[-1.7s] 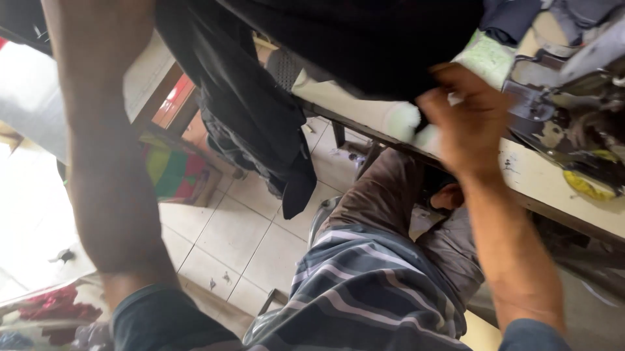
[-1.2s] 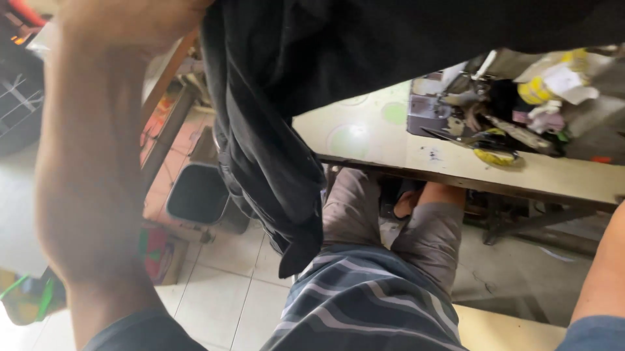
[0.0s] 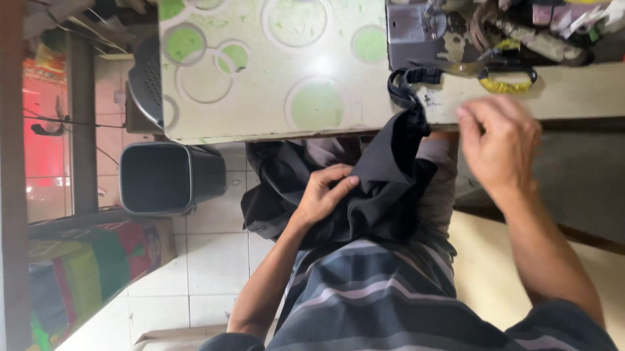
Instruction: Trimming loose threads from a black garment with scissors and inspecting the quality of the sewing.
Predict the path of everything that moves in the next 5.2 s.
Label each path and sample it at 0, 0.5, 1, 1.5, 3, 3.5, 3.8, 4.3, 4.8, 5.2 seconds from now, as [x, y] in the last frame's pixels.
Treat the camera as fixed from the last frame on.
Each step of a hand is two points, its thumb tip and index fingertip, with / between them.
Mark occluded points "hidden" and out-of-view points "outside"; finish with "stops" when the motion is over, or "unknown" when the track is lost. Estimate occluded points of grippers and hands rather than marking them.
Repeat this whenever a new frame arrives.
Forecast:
black trousers: [361, 190] [369, 152] [377, 135] [365, 120] [391, 124] [378, 124] [391, 127] [391, 125] [377, 114] [379, 123]
left hand: [357, 180]/[360, 179] [298, 152]/[308, 147] [379, 88]/[373, 52] [364, 51]/[364, 50] [386, 135]/[382, 128] [357, 45]/[360, 37] [391, 86]/[393, 85] [384, 80]/[392, 76] [344, 55]/[343, 28] [352, 59]/[368, 51]
right hand: [460, 107]/[464, 111] [437, 105]/[431, 118] [418, 83]/[424, 97] [375, 161]/[368, 170] [437, 128]/[437, 105] [407, 116]/[415, 110] [433, 87]/[435, 83] [416, 40]/[411, 42] [421, 88]/[413, 85] [426, 88]/[412, 95]

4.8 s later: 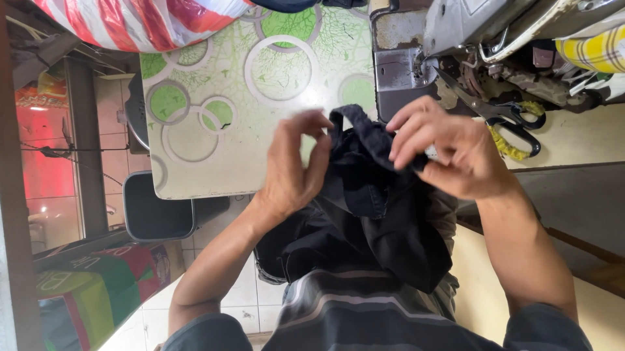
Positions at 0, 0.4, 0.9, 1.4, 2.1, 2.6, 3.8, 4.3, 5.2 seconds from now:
black trousers: [361, 200] [363, 212] [357, 214] [357, 223] [364, 228] [365, 212] [353, 168] [351, 167] [356, 173]
left hand: [325, 138]/[321, 115] [332, 147]/[348, 142] [358, 152]/[360, 152] [351, 166]/[360, 167] [367, 146]/[375, 143] [315, 141]/[331, 130] [402, 103]/[402, 72] [406, 106]/[409, 87] [409, 110]/[407, 85]
right hand: [408, 169]/[399, 168] [414, 169]/[398, 179] [400, 174]/[407, 164] [397, 172]/[397, 165] [403, 181]/[412, 108] [397, 147]/[388, 141] [416, 125]/[423, 114] [414, 125]/[420, 115] [428, 125]/[424, 131]

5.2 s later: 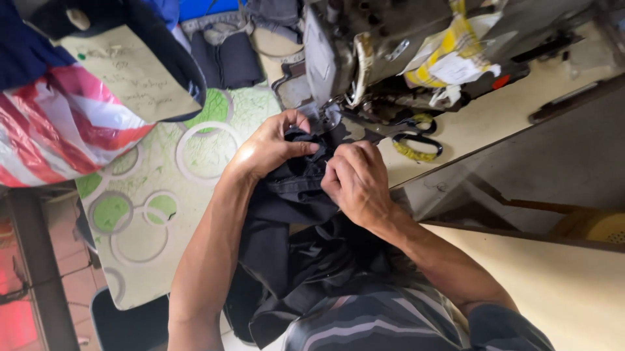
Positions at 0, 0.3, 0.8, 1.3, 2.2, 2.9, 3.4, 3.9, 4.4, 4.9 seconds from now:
black trousers: [293, 219] [291, 209] [298, 207] [294, 210] [291, 210] [291, 218] [291, 212] [286, 208] [279, 206] [280, 210]
small sewing pin: hidden [439, 173] [489, 58] hidden hidden hidden hidden hidden hidden hidden
left hand: [319, 153]/[312, 133] [315, 142]/[306, 129] [314, 144]/[306, 130] [313, 144]/[305, 130] [313, 141]/[304, 129] [312, 146]/[310, 123] [312, 146]/[310, 127] [315, 149]/[311, 129] [282, 107]/[303, 125] [305, 147]/[306, 147]
right hand: [331, 162]/[331, 167] [460, 142]/[462, 148] [509, 57]/[512, 68] [493, 42]/[503, 23] [433, 78]/[538, 41] [318, 166]/[319, 154] [322, 154]/[325, 149] [320, 154]/[330, 144] [312, 158]/[311, 162] [311, 172]/[309, 173]

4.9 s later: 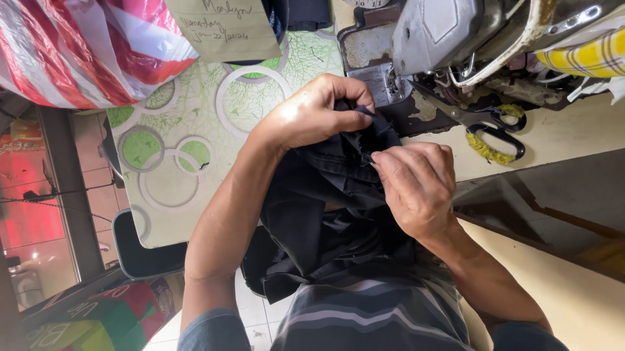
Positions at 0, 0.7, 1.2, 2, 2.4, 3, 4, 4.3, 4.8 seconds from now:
black trousers: [327, 190] [333, 197] [333, 197] [335, 197] [317, 214] [319, 231] [323, 217] [325, 219] [321, 228]
left hand: [371, 121]/[370, 122] [376, 153]/[377, 132] [373, 145]/[377, 124] [374, 143]/[376, 119] [375, 144]/[379, 126] [350, 150]/[347, 149] [370, 129]/[365, 127] [367, 128]/[366, 128] [357, 143]/[351, 139]
right hand: [376, 156]/[373, 156] [387, 154]/[386, 154] [389, 157]/[387, 153] [386, 153]/[387, 149] [378, 148]/[384, 146] [362, 145]/[364, 141] [367, 143]/[376, 134] [363, 150]/[369, 144] [361, 146]/[368, 146]

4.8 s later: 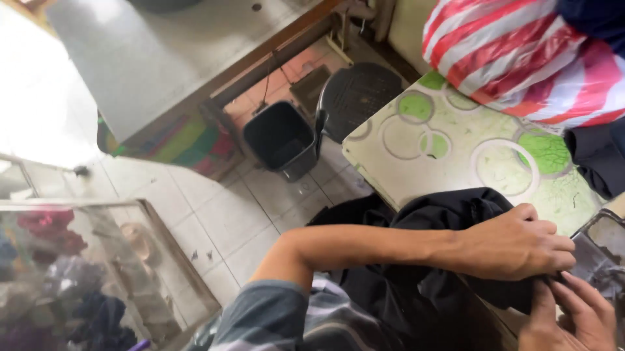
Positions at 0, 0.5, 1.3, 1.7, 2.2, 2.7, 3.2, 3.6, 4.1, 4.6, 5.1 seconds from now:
black trousers: [430, 273] [428, 281] [470, 252] [471, 252] [475, 250] [474, 248] [475, 246] [484, 248] [484, 249] [491, 245] [488, 244]
left hand: [557, 271]/[551, 264] [560, 282]/[560, 273] [565, 242]/[570, 243] [544, 243]/[551, 238] [549, 254]/[547, 242] [548, 254]/[556, 244] [546, 249]/[547, 238] [552, 244]/[552, 242] [553, 248]/[561, 244] [549, 251]/[560, 248] [545, 250]/[555, 245]
right hand: [540, 275]/[549, 281] [557, 280]/[563, 286] [551, 256]/[557, 256] [554, 251]/[555, 255] [550, 249]/[550, 250] [552, 254]/[556, 252] [560, 253]/[562, 248] [572, 251]/[575, 254] [571, 252]/[567, 255] [574, 260]/[558, 258] [568, 256]/[559, 255]

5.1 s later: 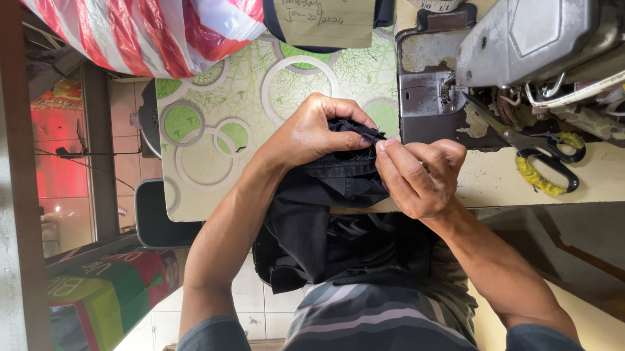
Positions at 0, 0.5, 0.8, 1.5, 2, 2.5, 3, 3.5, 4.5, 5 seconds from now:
black trousers: [327, 200] [326, 199] [327, 198] [330, 197] [330, 197] [330, 196] [336, 199] [374, 192] [391, 181] [394, 176]
left hand: [372, 148]/[376, 134] [369, 144]/[375, 131] [371, 144]/[376, 132] [375, 144]/[379, 131] [374, 144]/[377, 131] [375, 140]/[377, 129] [381, 136]/[383, 128] [441, 132]/[439, 119] [424, 100]/[416, 90] [413, 106]/[426, 101]
right hand: [382, 149]/[380, 150] [381, 150]/[375, 151] [383, 147]/[375, 150] [381, 139]/[384, 143] [381, 134]/[387, 138] [382, 132]/[388, 132] [387, 138]/[388, 138] [452, 132]/[452, 143] [464, 148]/[452, 126] [466, 148]/[453, 126]

